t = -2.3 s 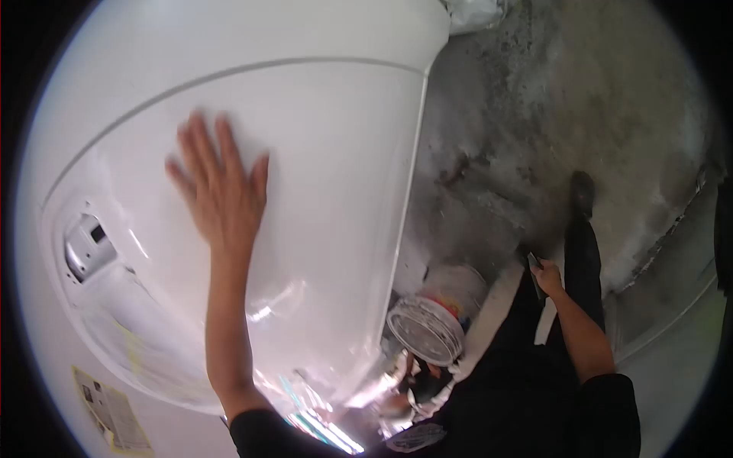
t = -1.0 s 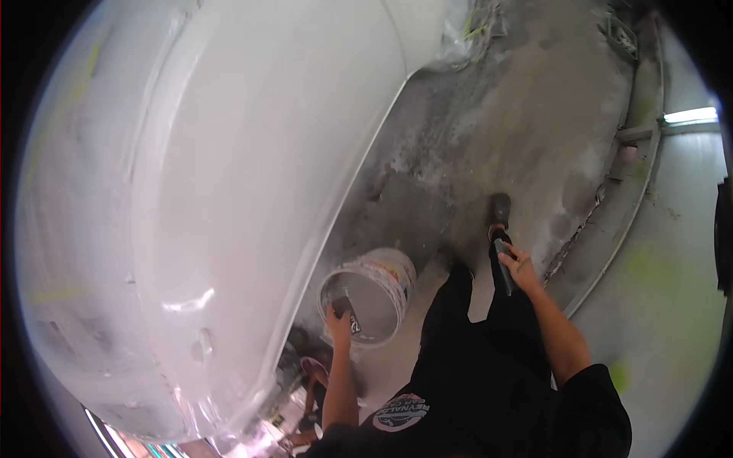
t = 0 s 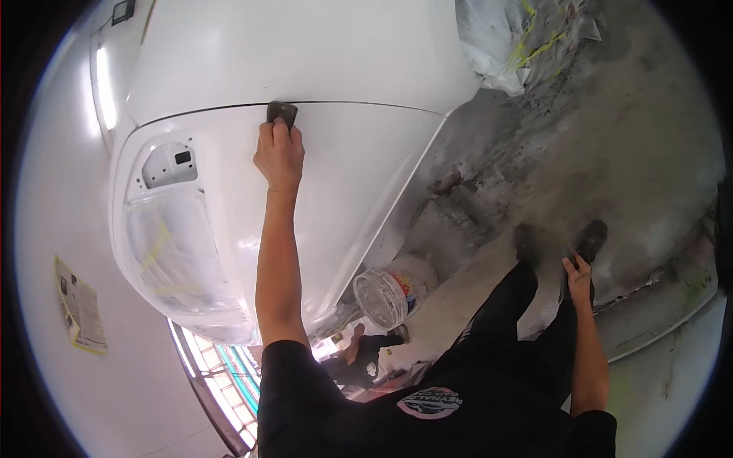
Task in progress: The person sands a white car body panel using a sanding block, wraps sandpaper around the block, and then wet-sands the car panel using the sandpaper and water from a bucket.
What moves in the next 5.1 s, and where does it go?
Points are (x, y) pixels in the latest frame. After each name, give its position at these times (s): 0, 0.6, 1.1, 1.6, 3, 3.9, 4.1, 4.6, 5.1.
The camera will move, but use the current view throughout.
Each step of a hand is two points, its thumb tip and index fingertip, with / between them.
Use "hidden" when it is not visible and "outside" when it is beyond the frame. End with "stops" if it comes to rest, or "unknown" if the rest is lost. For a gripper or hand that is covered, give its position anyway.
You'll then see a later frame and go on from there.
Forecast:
dark rectangular sanding block: (282, 116) (335, 126) (417, 129) (449, 124) (410, 133) (333, 199) (261, 183) (412, 142) (337, 152)
grey sandpaper with yellow backing: (569, 273) (533, 240) (542, 242) (539, 234) (542, 231) (545, 227) (545, 232) (545, 226) (538, 235)
left hand: (287, 125)/(282, 123) (347, 122)/(346, 115) (424, 131)/(423, 129) (452, 130)/(451, 127) (419, 132)/(420, 125) (358, 184)/(358, 174) (298, 166)/(298, 158) (421, 143)/(422, 140) (354, 144)/(354, 134)
right hand: (565, 260)/(568, 253) (534, 223)/(535, 226) (545, 226)/(546, 230) (542, 219)/(541, 224) (544, 217)/(544, 221) (547, 213)/(546, 217) (547, 217)/(546, 219) (546, 213)/(545, 218) (537, 220)/(542, 222)

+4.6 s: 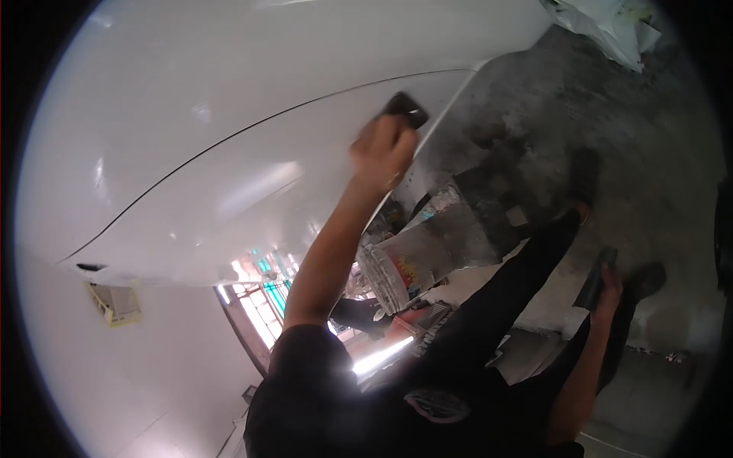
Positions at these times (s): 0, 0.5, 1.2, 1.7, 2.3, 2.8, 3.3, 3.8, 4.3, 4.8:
dark rectangular sanding block: (403, 113) (244, 185) (396, 78) (502, 138) (500, 313) (468, 309) (438, 305) (410, 300) (399, 267) (399, 267)
grey sandpaper with yellow backing: (597, 279) (583, 283) (576, 346) (550, 346) (430, 306) (359, 301) (373, 291) (386, 282) (380, 300) (571, 261)
left hand: (407, 136)/(407, 133) (232, 218)/(217, 213) (371, 130)/(370, 128) (461, 170)/(450, 161) (470, 301)/(473, 300) (478, 305)/(483, 302) (478, 315)/(481, 307) (370, 312)/(374, 303) (284, 383)/(281, 373) (245, 433)/(244, 431)
right hand: (605, 265)/(602, 262) (590, 267)/(596, 261) (582, 335)/(585, 326) (558, 338)/(562, 337) (420, 308)/(438, 298) (356, 296)/(366, 281) (390, 279)/(394, 273) (378, 281)/(389, 272) (371, 295)/(377, 275) (537, 256)/(546, 225)

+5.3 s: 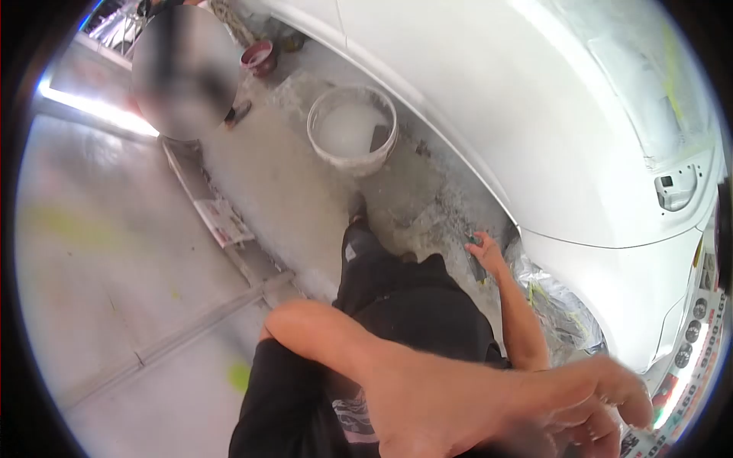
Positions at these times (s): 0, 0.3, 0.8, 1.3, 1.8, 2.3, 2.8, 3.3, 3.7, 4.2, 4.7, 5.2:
grey sandpaper with yellow backing: (476, 259) (482, 236) (501, 198) (469, 177) (458, 161) (469, 142) (487, 145) (517, 153) (513, 140) (496, 149) (503, 163) (484, 169)
green sanding block: hidden hidden hidden hidden hidden hidden (500, 144) (507, 153) (502, 145) (488, 147) (489, 159) hidden
left hand: outside/(623, 405) outside/(633, 437) (467, 191)/(466, 182) (454, 153)/(455, 151) (428, 173)/(457, 151) (448, 161)/(462, 138) (493, 170)/(488, 135) (490, 139)/(500, 136) (498, 142)/(497, 130) (479, 130)/(484, 124) (482, 146)/(486, 137) (477, 158)/(480, 155)
right hand: (466, 249)/(474, 237) (474, 224)/(480, 215) (515, 178)/(493, 177) (483, 154)/(464, 156) (484, 139)/(462, 138) (476, 148)/(463, 144) (495, 155)/(507, 143) (499, 172)/(516, 149) (492, 168)/(508, 144) (527, 161)/(524, 150) (511, 169)/(503, 155) (496, 197)/(496, 167)

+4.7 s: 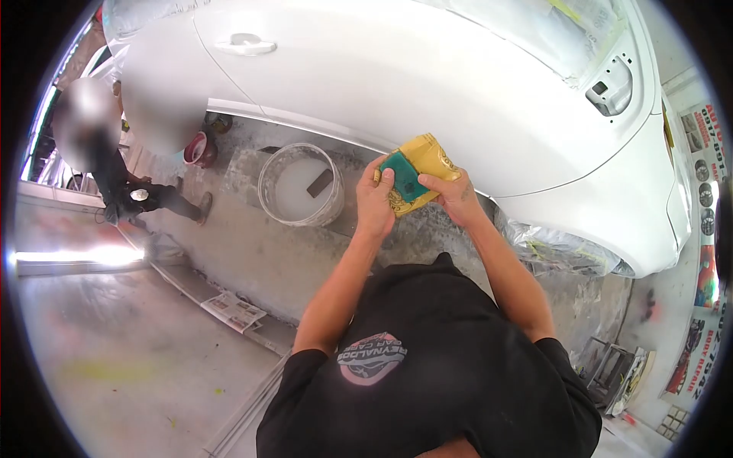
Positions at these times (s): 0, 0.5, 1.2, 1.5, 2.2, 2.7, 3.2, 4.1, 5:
grey sandpaper with yellow backing: (417, 173) (407, 184) (333, 190) (295, 195) (323, 117) (387, 105) (377, 95) (346, 71) (286, 79)
green sanding block: (403, 176) hidden hidden hidden hidden (381, 105) (371, 90) (339, 68) (361, 93)
left hand: (390, 169)/(393, 157) (396, 177)/(400, 172) (338, 177)/(337, 177) (301, 194)/(293, 199) (325, 110)/(318, 114) (385, 106)/(369, 101) (384, 102)/(364, 92) (354, 82)/(332, 70) (304, 79)/(296, 79)
right hand: (425, 175)/(415, 165) (429, 203)/(413, 179) (401, 191)/(372, 176) (402, 38)/(365, 37) (408, 47)/(371, 48) (444, 59)/(412, 59) (441, 56)/(414, 57) stops

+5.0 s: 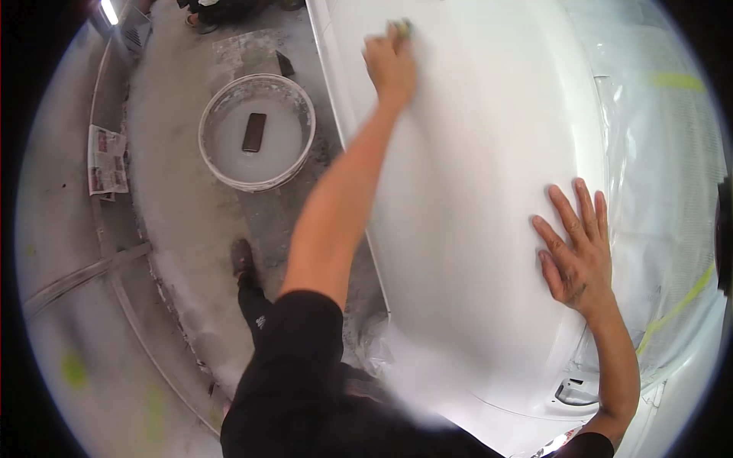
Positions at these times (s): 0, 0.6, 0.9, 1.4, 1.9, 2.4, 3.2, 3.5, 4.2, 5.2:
grey sandpaper with yellow backing: (400, 32) (418, 183) (373, 47) (366, 46) (358, 57) (352, 67) (357, 105) (367, 154) (351, 81) (348, 67)
green sanding block: (434, 149) (417, 173) hidden hidden hidden hidden hidden hidden hidden hidden
left hand: (410, 57)/(406, 46) (415, 193)/(411, 165) (376, 52)/(372, 47) (373, 56)/(369, 60) (361, 63)/(361, 67) (357, 73)/(355, 77) (359, 106)/(357, 104) (367, 154)/(367, 144) (352, 85)/(350, 86) (351, 75)/(350, 77)

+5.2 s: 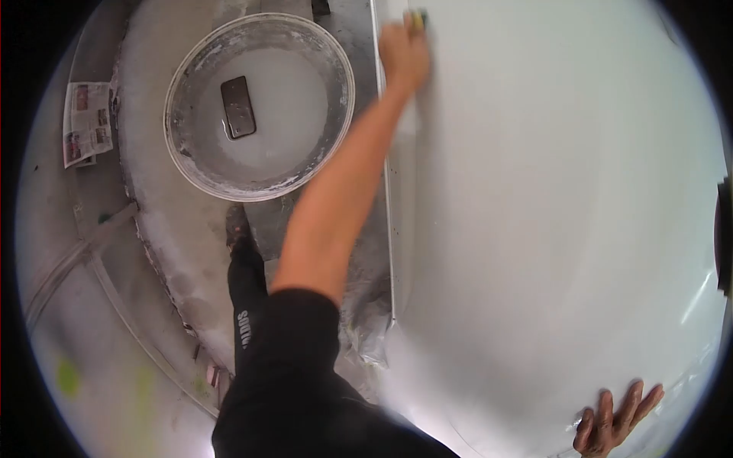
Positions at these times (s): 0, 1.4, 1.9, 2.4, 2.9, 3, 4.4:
grey sandpaper with yellow backing: (417, 23) (441, 176) (441, 196) (455, 197) (465, 207) (458, 27) (502, 265)
green sanding block: hidden (442, 163) (443, 184) (456, 183) (467, 192) (470, 196) (504, 249)
left hand: (420, 36)/(417, 37) (435, 179)/(437, 155) (435, 200)/(437, 172) (446, 205)/(454, 173) (461, 210)/(466, 175) (461, 61)/(459, 43) (493, 266)/(505, 234)

